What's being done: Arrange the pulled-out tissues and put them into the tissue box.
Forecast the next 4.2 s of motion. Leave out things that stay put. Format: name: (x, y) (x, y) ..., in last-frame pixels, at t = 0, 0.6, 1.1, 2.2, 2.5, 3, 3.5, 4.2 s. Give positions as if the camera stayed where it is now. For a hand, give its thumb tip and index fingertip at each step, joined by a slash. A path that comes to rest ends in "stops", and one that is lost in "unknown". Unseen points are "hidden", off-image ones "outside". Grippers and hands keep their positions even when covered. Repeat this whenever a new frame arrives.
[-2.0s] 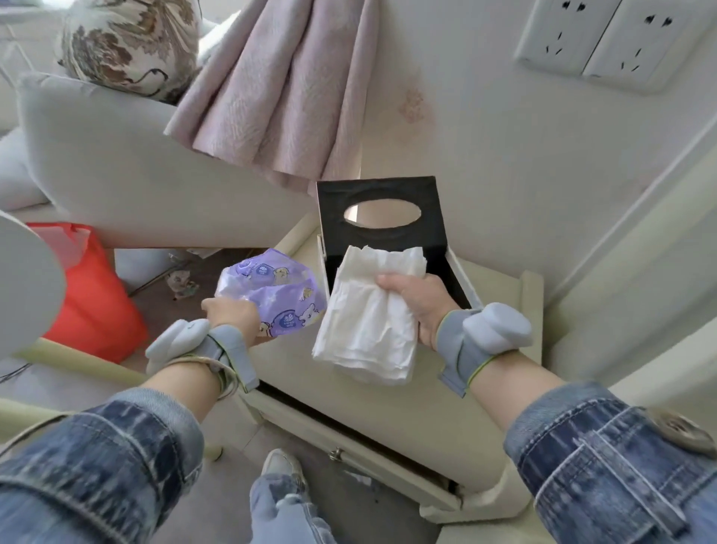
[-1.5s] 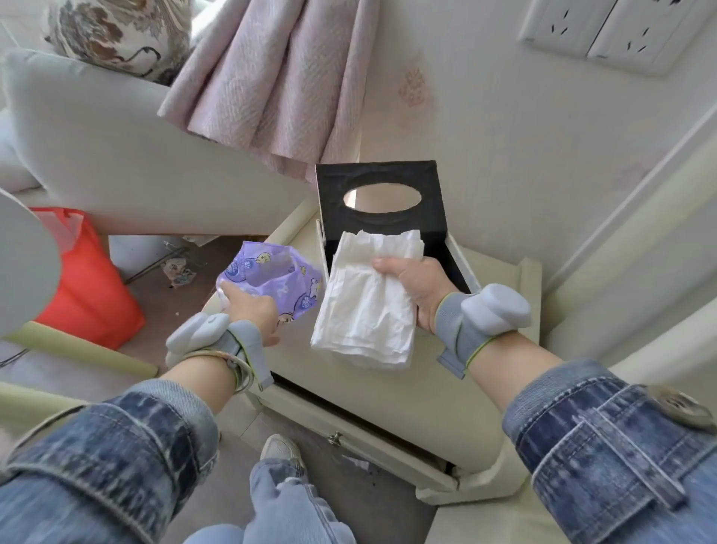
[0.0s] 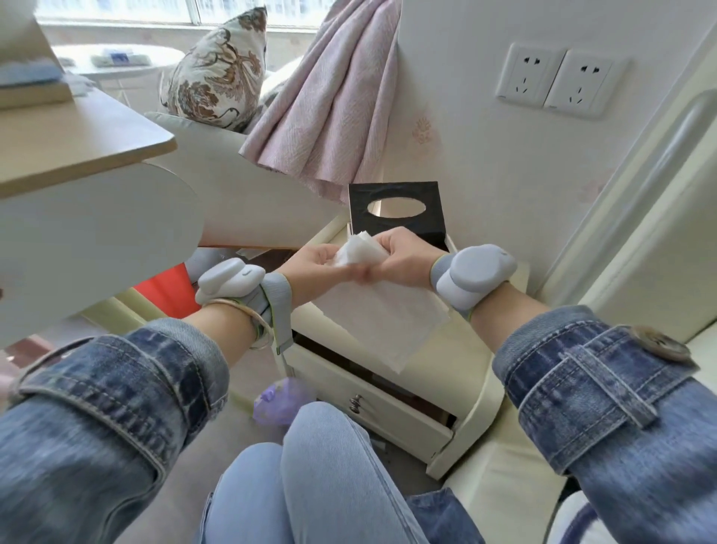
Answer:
stack of white tissues: (375, 297) (365, 273) (382, 262) (404, 237) (410, 257) (404, 268) (405, 277) (400, 285)
left hand: (372, 268)/(371, 273) (348, 240)/(344, 247) (361, 250)/(362, 239) (385, 239)/(384, 240) (387, 257)/(378, 258) (378, 265)/(370, 258) (381, 275)/(387, 275) (383, 296)/(389, 278)
right hand: (356, 279)/(356, 278) (371, 269)/(378, 264) (380, 242)/(391, 230) (423, 235)/(431, 233) (431, 260)/(435, 259) (427, 279)/(431, 272) (417, 281)/(423, 265) (420, 295)/(418, 287)

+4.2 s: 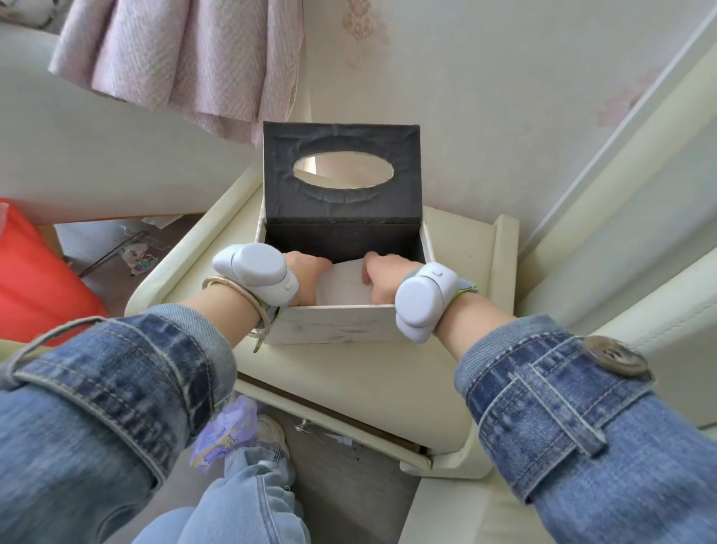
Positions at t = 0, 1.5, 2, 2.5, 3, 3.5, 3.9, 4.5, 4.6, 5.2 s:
stack of white tissues: (343, 284) (338, 287) hidden hidden hidden hidden (342, 267) (348, 277) (349, 275) (343, 257)
tissue box lid with oval slot: (343, 172) (341, 203) (335, 265) (334, 261) (341, 265) stops
left hand: (320, 298)/(328, 264) (281, 209)/(276, 173) (312, 264)/(304, 266) (301, 257)/(282, 257) (304, 258)/(284, 260) (301, 242)/(299, 251) (307, 261)/(321, 248) (312, 275)/(327, 273) (309, 268)/(327, 258) (353, 270)/(364, 232)
right hand: (375, 290)/(371, 273) (401, 217)/(391, 199) (343, 270)/(378, 304) (321, 261)/(338, 284) (320, 263)/(336, 285) (352, 246)/(358, 271) (361, 237)/(346, 261) (349, 261)/(351, 259) (347, 258)/(344, 260) (351, 236)/(342, 238)

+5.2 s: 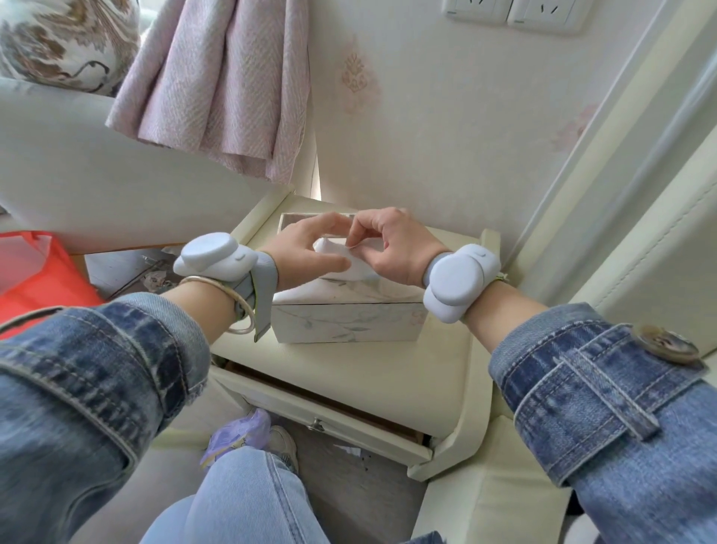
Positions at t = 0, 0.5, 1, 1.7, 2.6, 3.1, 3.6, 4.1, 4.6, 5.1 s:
left hand: (355, 264)/(363, 239) (318, 258)/(314, 263) (311, 241)/(313, 243) (309, 236)/(305, 254) (330, 253)/(315, 253) (333, 272)/(320, 255) (334, 262)/(301, 261) (313, 226)/(300, 254) (314, 230)/(300, 251) (298, 227)/(289, 228)
right hand: (352, 242)/(345, 245) (368, 267)/(371, 270) (362, 235)/(365, 248) (376, 233)/(392, 250) (365, 229)/(371, 242) (378, 244)/(381, 240) (380, 238)/(384, 232) (385, 224)/(389, 228) (388, 237)/(392, 227) (407, 223)/(415, 215)

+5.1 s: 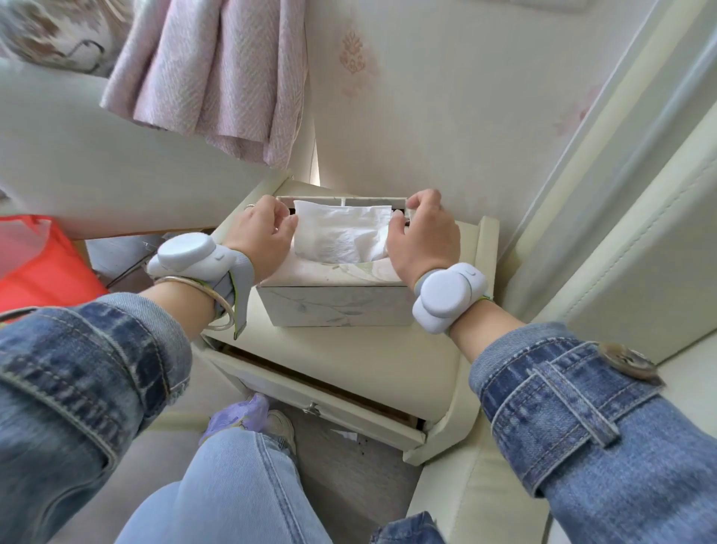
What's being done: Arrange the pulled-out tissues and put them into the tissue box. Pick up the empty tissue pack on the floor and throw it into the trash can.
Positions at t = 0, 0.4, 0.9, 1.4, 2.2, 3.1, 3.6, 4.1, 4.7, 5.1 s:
empty purple tissue pack: (237, 416) (237, 416) (237, 416) (237, 416) (221, 440) (232, 454) (180, 471) (43, 537) outside outside
left hand: (292, 210)/(284, 212) (236, 226)/(246, 239) (92, 277)/(107, 278) (113, 381)/(123, 378) (209, 448)/(214, 422) (228, 457)/(223, 410) (193, 488)/(171, 392) (24, 530)/(50, 405) outside outside
right hand: (402, 207)/(410, 199) (312, 232)/(329, 258) (171, 300)/(169, 313) (145, 375)/(143, 379) (229, 438)/(232, 410) (250, 429)/(254, 428) (197, 423)/(193, 420) (16, 458)/(70, 452) outside outside

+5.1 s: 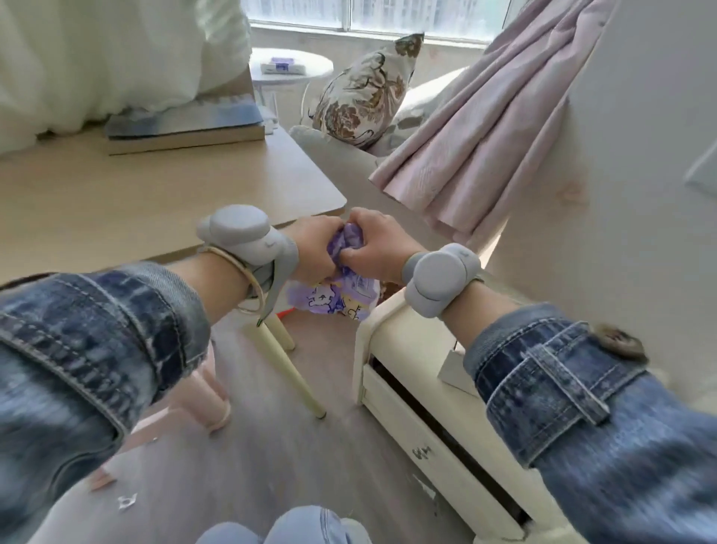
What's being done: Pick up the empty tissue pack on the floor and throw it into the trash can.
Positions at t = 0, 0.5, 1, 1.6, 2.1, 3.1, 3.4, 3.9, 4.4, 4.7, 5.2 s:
empty purple tissue pack: (338, 280) outside hidden hidden hidden hidden outside outside outside outside outside
left hand: (342, 275)/(343, 257) outside unknown
right hand: (343, 249)/(352, 245) outside unknown

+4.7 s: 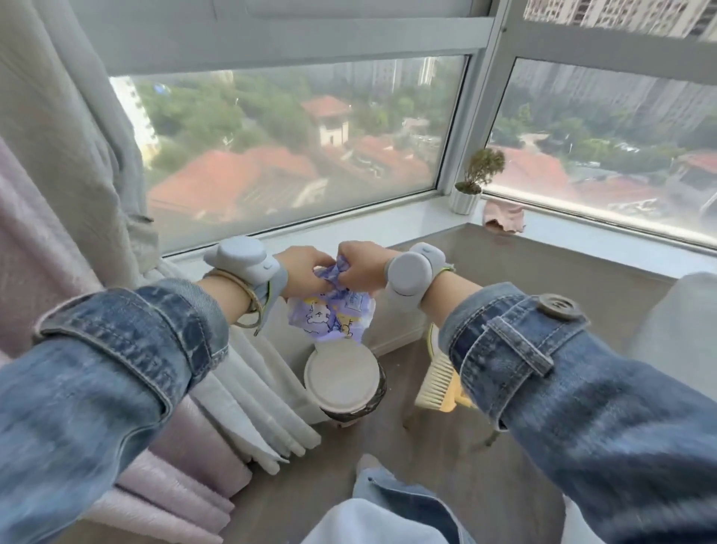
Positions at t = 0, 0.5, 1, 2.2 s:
empty purple tissue pack: (333, 305) (314, 231) (334, 250) (354, 377)
left hand: (334, 284)/(333, 275) (313, 215)/(314, 211) (341, 261)/(337, 238) (341, 377)/(339, 377)
right hand: (337, 278)/(343, 271) (322, 209)/(329, 206) (343, 229)/(334, 223) (363, 368)/(365, 366)

